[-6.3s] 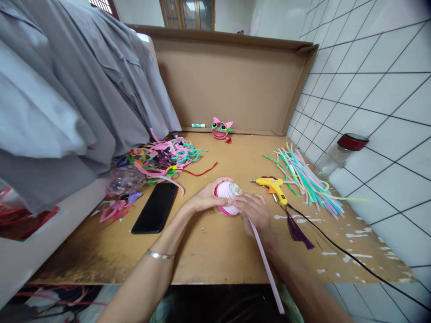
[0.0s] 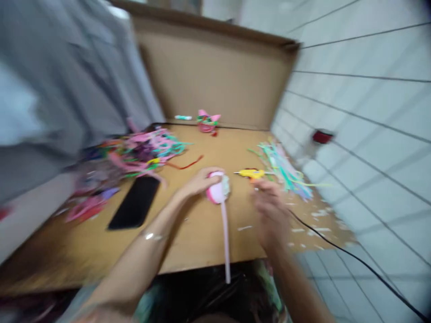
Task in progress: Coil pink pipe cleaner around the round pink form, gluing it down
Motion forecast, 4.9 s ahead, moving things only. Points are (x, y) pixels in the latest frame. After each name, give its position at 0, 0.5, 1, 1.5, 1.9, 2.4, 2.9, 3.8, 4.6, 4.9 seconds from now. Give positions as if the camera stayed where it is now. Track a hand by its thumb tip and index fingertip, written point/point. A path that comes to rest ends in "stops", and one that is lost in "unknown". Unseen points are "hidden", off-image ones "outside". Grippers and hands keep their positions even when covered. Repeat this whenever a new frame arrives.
light pink pipe cleaner: (226, 238) (230, 240) (226, 238) (233, 236) (254, 220) (250, 226) (232, 234) stops
right hand: (235, 190)/(233, 182) (236, 180)/(239, 171) (229, 183)/(232, 176) (222, 193)/(221, 189) (227, 189)/(224, 188) (224, 191)/(222, 190) (217, 197)/(216, 193) stops

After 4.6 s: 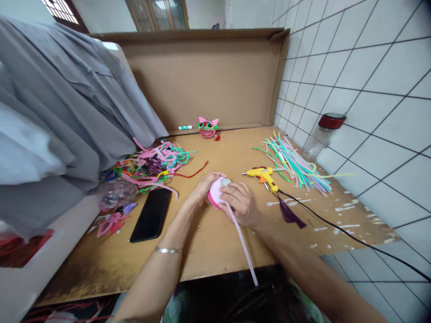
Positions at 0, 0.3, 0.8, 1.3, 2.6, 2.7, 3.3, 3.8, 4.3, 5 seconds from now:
light pink pipe cleaner: (242, 239) (241, 239) (241, 239) (245, 236) (256, 224) (258, 223) (260, 221) stops
left hand: (220, 178)/(224, 178) (221, 180)/(224, 178) (220, 179)/(221, 179) (220, 182)/(224, 176) (217, 189)/(226, 179) (217, 189)/(226, 179) (222, 185)/(229, 178) stops
right hand: (221, 203)/(218, 200) (220, 203)/(218, 200) (221, 201)/(220, 199) (224, 198)/(223, 195) (231, 196)/(227, 189) (232, 196)/(229, 191) (236, 193)/(232, 191) stops

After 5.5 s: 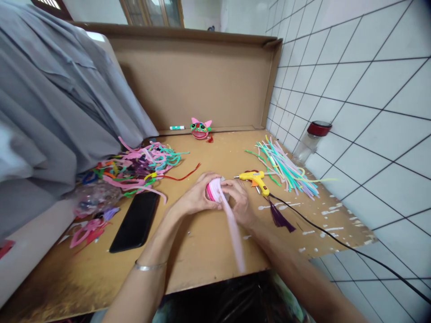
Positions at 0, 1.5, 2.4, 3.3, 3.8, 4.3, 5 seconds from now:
light pink pipe cleaner: (232, 227) (169, 181) (174, 201) (169, 200) stops
yellow hot glue gun: (255, 179) (244, 169) (238, 173) stops
left hand: (223, 208)/(221, 179) (212, 202)/(215, 179) (212, 204)/(216, 179) stops
right hand: (222, 198)/(219, 195) (245, 177)/(251, 171) (241, 180)/(245, 174) stops

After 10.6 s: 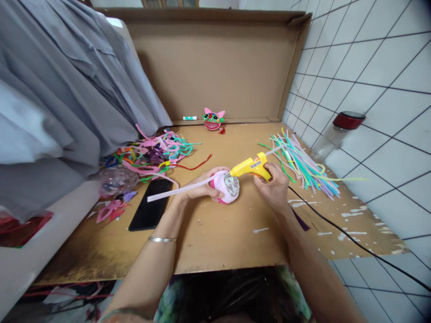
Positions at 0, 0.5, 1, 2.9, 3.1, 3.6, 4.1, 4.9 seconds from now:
light pink pipe cleaner: (180, 190) (181, 190) (181, 191) (184, 195) (185, 190) (188, 186) (238, 178) (261, 211)
yellow hot glue gun: (251, 166) (252, 166) (252, 166) (269, 164) (270, 166) (263, 169) (264, 172) (264, 172)
right hand: (256, 175)/(259, 170) (257, 175)/(259, 170) (256, 175)/(259, 171) (265, 169)/(273, 170) (265, 170)/(275, 171) (259, 170)/(265, 166) (225, 181)/(216, 182) (237, 188)/(235, 190)

